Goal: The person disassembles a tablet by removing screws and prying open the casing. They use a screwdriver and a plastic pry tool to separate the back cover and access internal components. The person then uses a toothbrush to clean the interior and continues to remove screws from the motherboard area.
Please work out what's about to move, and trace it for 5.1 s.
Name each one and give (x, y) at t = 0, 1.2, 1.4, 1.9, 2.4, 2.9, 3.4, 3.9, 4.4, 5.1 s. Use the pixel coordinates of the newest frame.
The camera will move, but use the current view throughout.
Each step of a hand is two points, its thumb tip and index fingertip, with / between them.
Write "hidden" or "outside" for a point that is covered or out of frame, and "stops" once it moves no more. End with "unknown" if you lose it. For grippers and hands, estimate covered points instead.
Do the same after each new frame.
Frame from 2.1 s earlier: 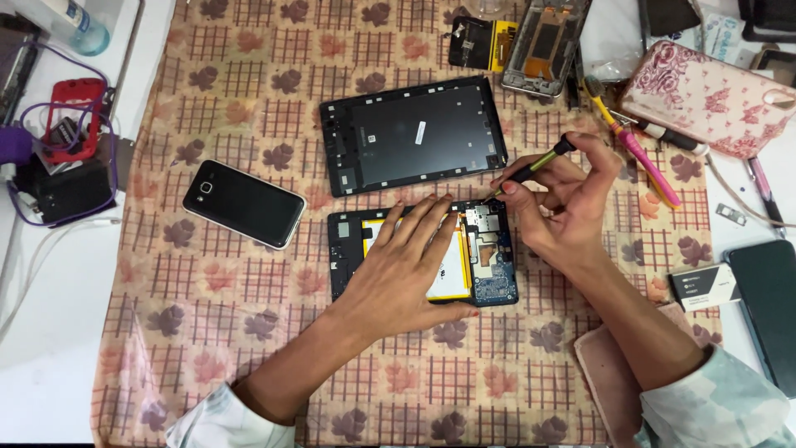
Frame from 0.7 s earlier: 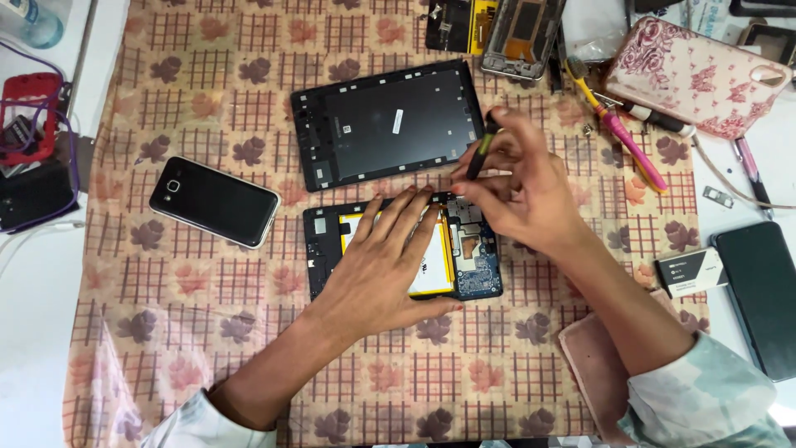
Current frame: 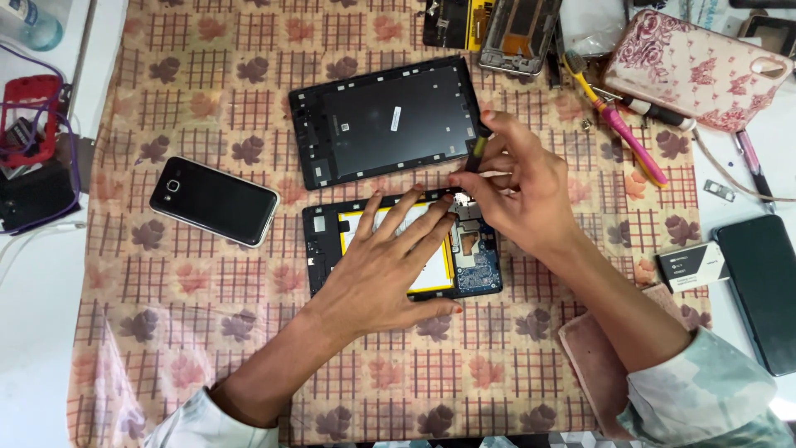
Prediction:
black and green precision screwdriver: (476, 153) (480, 150) (483, 143) (489, 145) (491, 144) (489, 144) (479, 160) (476, 171) (481, 167) (485, 151)
left hand: (457, 314)/(448, 220) (457, 310)/(438, 198) (459, 310)/(426, 187) (460, 314)/(415, 188) (457, 312)/(418, 193) stops
right hand: (461, 174)/(484, 116) (465, 171)/(498, 109) (469, 168)/(505, 103) (476, 174)/(515, 107) (471, 168)/(517, 101) (472, 171)/(513, 101) (460, 184)/(495, 127) (460, 186)/(485, 144) (469, 185)/(494, 138) (463, 175)/(510, 109)

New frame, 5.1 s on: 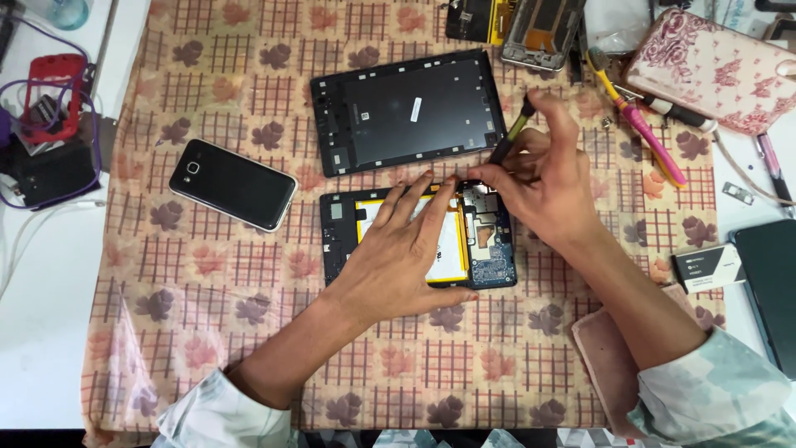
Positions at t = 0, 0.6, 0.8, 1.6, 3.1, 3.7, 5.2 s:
black and green precision screwdriver: (507, 141) (507, 140) (504, 138) (503, 133) (551, 114) (549, 119) (544, 122)
left hand: (473, 301)/(444, 182) (480, 292)/(453, 186) (480, 224)/(458, 180) (471, 187)/(474, 171) (457, 178)/(460, 169) (463, 180)/(467, 171) (458, 162)/(460, 151)
right hand: (483, 166)/(536, 98) (487, 160)/(518, 95) (488, 167)/(510, 96) (491, 156)/(518, 92) (529, 136)/(602, 72) (527, 142)/(599, 78) (523, 142)/(593, 81)

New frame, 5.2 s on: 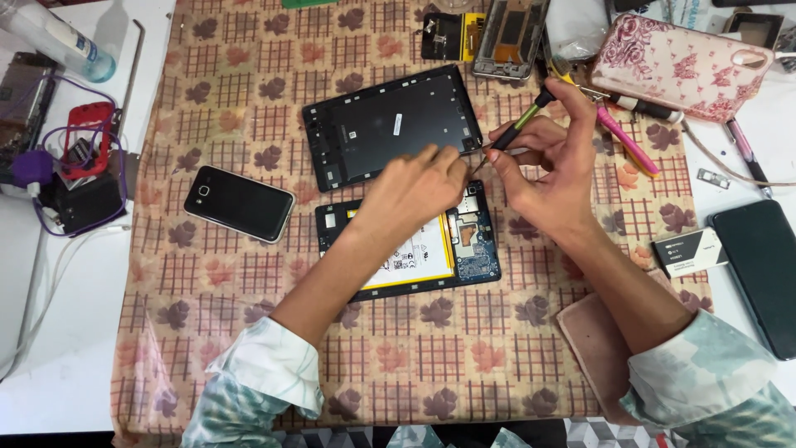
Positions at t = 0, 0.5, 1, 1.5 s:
black and green precision screwdriver: (512, 131) (512, 132) (499, 145) (483, 152)
left hand: (441, 174)/(442, 164) (407, 152)/(403, 148) (405, 176)/(411, 167) (417, 202)/(422, 191)
right hand: (497, 151)/(550, 89) (497, 154)/(548, 89) (479, 170)/(530, 99) (470, 174)/(513, 118)

